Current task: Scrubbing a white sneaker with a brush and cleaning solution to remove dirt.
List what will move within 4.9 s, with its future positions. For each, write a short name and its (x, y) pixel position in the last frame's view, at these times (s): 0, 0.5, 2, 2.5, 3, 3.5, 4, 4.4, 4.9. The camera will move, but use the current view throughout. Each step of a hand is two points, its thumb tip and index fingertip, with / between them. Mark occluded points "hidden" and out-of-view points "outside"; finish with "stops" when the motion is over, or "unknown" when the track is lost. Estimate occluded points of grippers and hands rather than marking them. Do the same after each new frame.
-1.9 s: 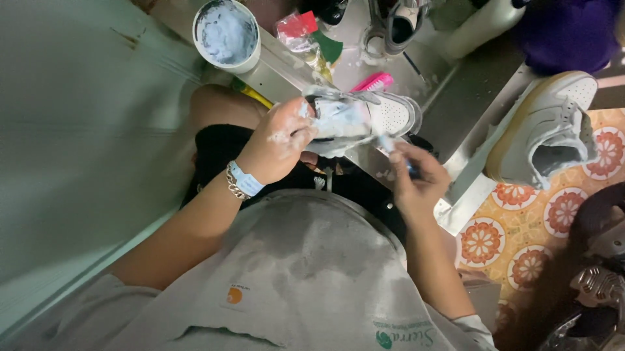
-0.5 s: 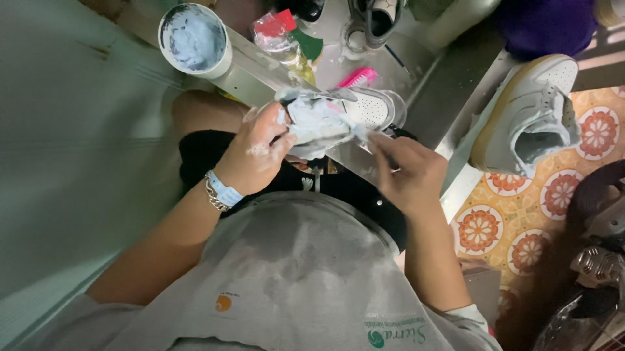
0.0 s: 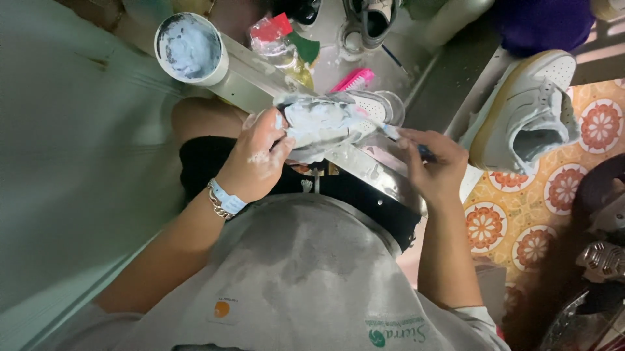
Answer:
grey and white sneaker coated in blue paste: (332, 119) (331, 114) (323, 1) outside stops
grey and white sneaker with yellowed sole: (376, 20) (376, 20) (376, 20) outside (366, 17) (392, 73) (424, 28) (442, 28) (429, 45)
blue toothbrush: (402, 139) (393, 140) (408, 87) (390, 67) stops
left hand: (290, 134)/(283, 135) (291, 132)/(283, 129) (335, 23)/outside (376, 53)/(375, 35) (372, 58)/(364, 25) (389, 66)/(375, 52) (373, 63)/(379, 55) (375, 60)/(375, 67) (394, 71)/(387, 18)
right hand: (403, 136)/(397, 133) (394, 142)/(394, 139) (418, 103)/(439, 71) (400, 91)/(419, 76) (399, 92)/(410, 83) (421, 51)/(385, 66) (407, 68)/(485, 27) (415, 69)/(502, 35) (393, 83)/(425, 47)

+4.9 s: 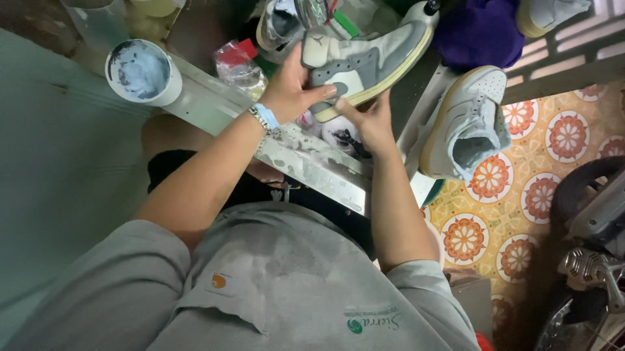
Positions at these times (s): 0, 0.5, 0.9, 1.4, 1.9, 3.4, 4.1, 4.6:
grey and white sneaker with yellowed sole: (366, 66) (289, 100) (267, 118) (268, 117) (271, 128) (307, 114) (316, 107) (312, 115)
pink scrub brush: (305, 119) (305, 119) (305, 119) (309, 112) (343, 106) (337, 114) (294, 151) (329, 125)
small black brush: (348, 140) (348, 141) (338, 34) (312, 55) stops
left hand: (335, 90)/(325, 44) (268, 121)/(261, 87) (268, 136)/(241, 128) (274, 91)/(285, 111) (271, 114)/(282, 113) (275, 90)/(314, 96) (270, 94)/(291, 121) (275, 91)/(312, 97)
right hand: (339, 101)/(367, 68) (358, 141)/(354, 126) (350, 57)/(376, 51) (316, 107)/(316, 101) (332, 115)/(344, 109) (311, 122)/(335, 117) (280, 167)/(292, 148) (311, 140)/(328, 128)

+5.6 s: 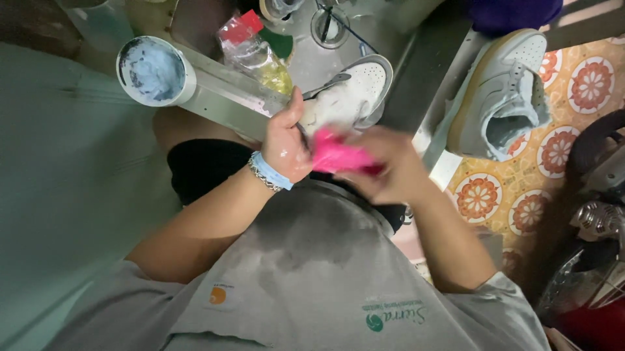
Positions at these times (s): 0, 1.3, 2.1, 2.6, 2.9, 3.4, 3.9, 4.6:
grey and white sneaker with yellowed sole: (344, 99) (340, 100) (331, 113) (335, 107) (335, 113) (334, 117) (346, 110) (348, 107)
pink scrub brush: (344, 154) (343, 121) (363, 99) (352, 113) (380, 95) (362, 103) (351, 125) (339, 142)
left hand: (296, 85)/(338, 89) (299, 75)/(339, 96) (298, 89)/(341, 105) (311, 99)/(331, 121) (343, 153)/(355, 105) (349, 159)/(360, 114) (353, 164)/(362, 121) (355, 161)/(362, 118)
right hand: (326, 176)/(332, 155) (329, 141)/(340, 135) (343, 118)/(362, 101) (334, 131)/(349, 112) (363, 109)/(378, 91) (340, 122)/(358, 108) (340, 148)/(349, 129) (322, 169)/(337, 143)

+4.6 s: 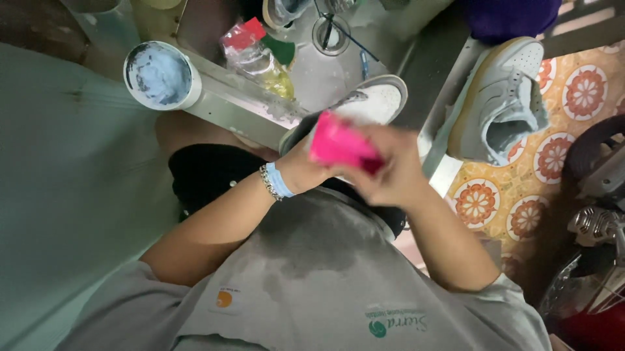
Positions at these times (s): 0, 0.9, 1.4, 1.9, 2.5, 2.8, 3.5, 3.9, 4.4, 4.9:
grey and white sneaker with yellowed sole: (352, 111) (344, 118) (349, 117) (346, 115) (348, 114) (335, 117) (298, 106) (294, 102) (340, 83) (366, 77)
pink scrub brush: (344, 144) (361, 130) (339, 151) (333, 152) (343, 143) (354, 129) (394, 81) (355, 99) (383, 95) (444, 67)
left hand: (359, 164)/(365, 122) (354, 167)/(356, 116) (349, 173)/(353, 123) (349, 170)/(352, 123) (346, 168)/(342, 116) (336, 166)/(336, 115) (315, 160)/(295, 143) (290, 138)/(277, 140) (295, 77)/(314, 78) (323, 69)/(327, 79)
right hand: (327, 171)/(342, 146) (346, 149)/(356, 130) (323, 177)/(334, 149) (318, 174)/(329, 148) (327, 166)/(339, 142) (335, 150)/(345, 125) (392, 65)/(398, 73) (350, 111)/(359, 106) (366, 111)/(390, 94) (396, 71)/(423, 61)

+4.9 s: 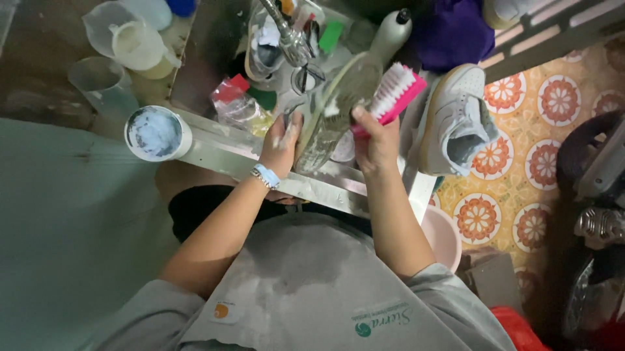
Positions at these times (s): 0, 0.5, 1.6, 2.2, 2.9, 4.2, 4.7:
grey and white sneaker with yellowed sole: (330, 113) (310, 123) (306, 119) (303, 117) (301, 118) (299, 109) (299, 118)
pink scrub brush: (393, 98) (371, 98) (313, 130) (325, 130) (330, 121) (313, 152) (329, 115)
left hand: (292, 111)/(300, 118) (300, 94)/(306, 67) (301, 82)/(315, 94) (293, 79)/(303, 96) (313, 84)/(317, 96) (283, 74)/(299, 86) (288, 70)/(299, 85)
right hand: (353, 105)/(375, 94) (314, 128)/(341, 91) (292, 150)/(321, 129) (310, 146)/(349, 124) (314, 129)/(326, 134) (299, 163)/(336, 152) (308, 124)/(330, 113)

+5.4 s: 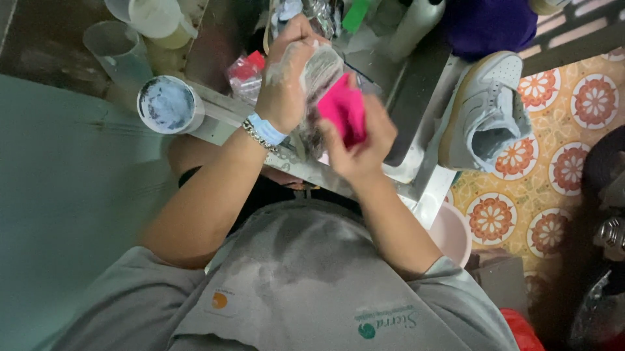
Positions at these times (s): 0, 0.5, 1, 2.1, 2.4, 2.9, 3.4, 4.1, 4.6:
pink scrub brush: (342, 109) (337, 129) (341, 109) (313, 150) (328, 141) (344, 115) (323, 138) (325, 141) (345, 98)
left hand: (311, 42)/(318, 54) (296, 40)/(304, 51) (325, 36)/(313, 50) (311, 44)/(308, 56) (316, 49)/(313, 54) (310, 49)/(306, 58) (306, 48)/(302, 58) (282, 41)/(310, 53) (303, 40)/(310, 60)
right hand: (321, 120)/(344, 112) (320, 137)/(344, 120) (323, 118)/(347, 109) (294, 164)/(320, 133) (310, 153)/(331, 141) (325, 124)/(353, 107) (304, 152)/(348, 131) (307, 152)/(347, 135) (324, 107)/(348, 96)

